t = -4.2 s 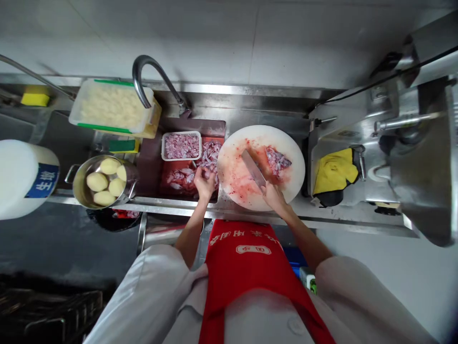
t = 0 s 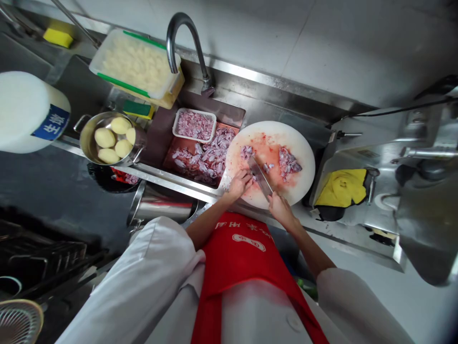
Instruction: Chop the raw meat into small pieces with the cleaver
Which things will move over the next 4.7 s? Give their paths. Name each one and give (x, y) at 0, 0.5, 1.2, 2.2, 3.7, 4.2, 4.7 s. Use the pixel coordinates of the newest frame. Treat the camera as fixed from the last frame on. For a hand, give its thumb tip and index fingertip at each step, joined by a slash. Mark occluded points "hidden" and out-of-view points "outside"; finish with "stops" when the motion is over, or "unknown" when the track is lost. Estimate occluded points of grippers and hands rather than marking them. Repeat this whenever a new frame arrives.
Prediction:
steel cleaver: (260, 178) (263, 177) (258, 184) (234, 165) hidden (282, 195) (272, 194)
raw pink meat piece: (251, 178) (249, 180) (249, 184) (236, 186) (265, 193) hidden hidden
left hand: (253, 180)/(254, 180) (243, 185)/(244, 183) (250, 185)/(252, 183) (234, 187)/(236, 184) (268, 197)/(269, 200) unknown
right hand: (271, 201)/(272, 198) (271, 197)/(273, 197) (264, 201)/(265, 200) (243, 186)/(247, 183) unknown

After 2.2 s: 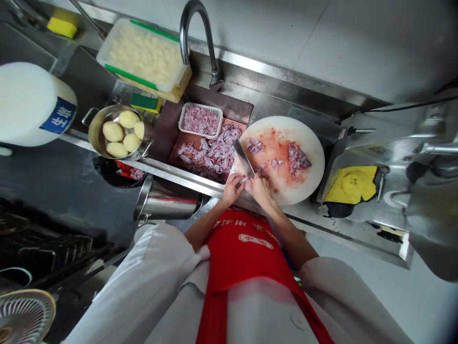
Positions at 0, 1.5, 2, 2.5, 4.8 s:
steel cleaver: (244, 160) hidden (291, 190) (281, 189) (288, 195)
raw pink meat piece: (245, 181) (274, 188) hidden hidden hidden
left hand: (244, 182)/(245, 179) (277, 192)/(278, 195) unknown

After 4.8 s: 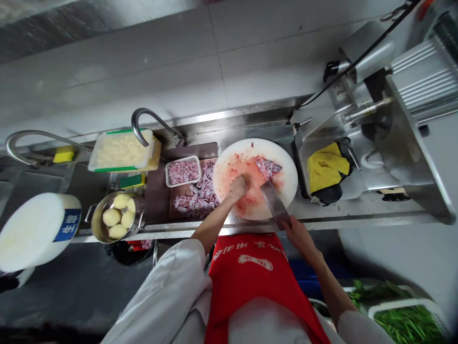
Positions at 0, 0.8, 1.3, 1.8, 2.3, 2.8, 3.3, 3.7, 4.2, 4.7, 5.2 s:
steel cleaver: (275, 204) (242, 192) (233, 188) (224, 184) (226, 188) (266, 190) (249, 189) (254, 189) (241, 181) (243, 180) (228, 173)
small raw meat chunk: hidden (231, 194) (227, 198) (226, 201) (230, 202) (239, 189) (240, 193) (242, 193) (241, 196) (241, 196) (235, 197)
right hand: (284, 223)/(284, 225) (257, 212)/(257, 209) unknown

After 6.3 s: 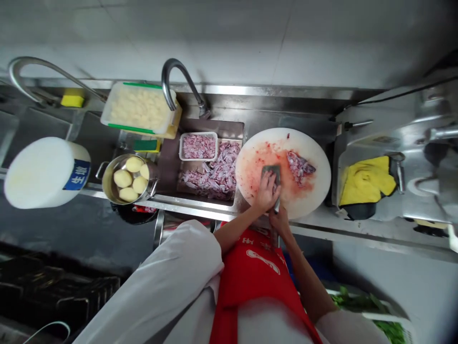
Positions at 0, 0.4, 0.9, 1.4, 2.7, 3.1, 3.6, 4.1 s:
steel cleaver: (273, 180) (232, 156) (274, 185) (274, 184) (292, 172) (284, 155) stops
small raw meat chunk: (269, 181) (191, 141) hidden hidden hidden hidden hidden hidden
left hand: (277, 186)/(275, 174) (196, 131)/(191, 128) unknown
right hand: (262, 201)/(260, 199) (237, 178)/(239, 179) (270, 202)/(273, 206) (270, 201)/(272, 203) (297, 196)/(296, 194) (287, 179)/(289, 178) (284, 181)/(286, 180) (286, 180)/(289, 178)

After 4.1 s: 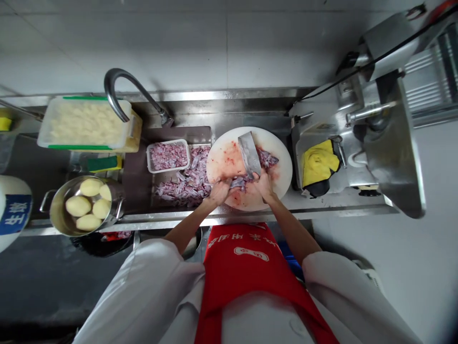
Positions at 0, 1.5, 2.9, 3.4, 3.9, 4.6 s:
steel cleaver: (250, 155) (253, 166) (252, 174) (252, 170) (233, 169) (249, 160)
small skinned raw carcass: (238, 183) (216, 183) (219, 171) (220, 183) (216, 184) (206, 181)
left hand: (240, 187)/(233, 183) (210, 192)/(206, 182) (222, 174)/(219, 162) (214, 189)/(215, 183) (211, 191)/(210, 185) (203, 188)/(205, 183)
right hand: (255, 174)/(258, 172) (262, 188)/(263, 186) (262, 191)/(263, 189) (261, 190)/(262, 190) (242, 188)/(245, 187) (255, 176)/(257, 174)

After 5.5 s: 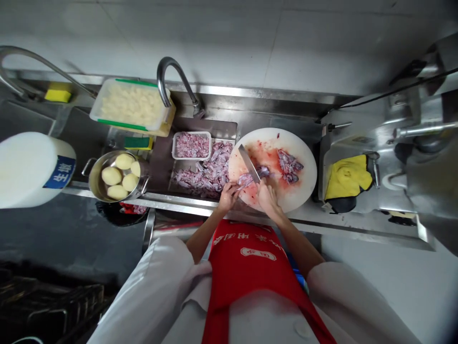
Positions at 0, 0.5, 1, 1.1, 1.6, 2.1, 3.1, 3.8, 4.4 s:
steel cleaver: (250, 164) (251, 160) (257, 173) (261, 178) (262, 179) (257, 164) (280, 174) (252, 165) (252, 169)
small skinned raw carcass: (249, 178) (247, 179) (248, 181) (250, 182) (249, 179) (247, 183) (245, 178) (240, 188) (231, 194)
left hand: (240, 189)/(242, 187) (240, 190)/(242, 189) (240, 187)/(244, 185) (241, 187)/(245, 186) (239, 185)/(243, 180) (238, 188)/(242, 186) (233, 189)/(231, 195) (228, 202)/(229, 210) (226, 194)/(227, 202)
right hand: (258, 185)/(261, 182) (260, 181)/(263, 178) (263, 192)/(266, 191) (267, 198)/(269, 196) (269, 201)/(271, 198) (264, 183)/(265, 180) (283, 193)/(285, 191) (259, 186)/(260, 185) (260, 189)/(262, 188)

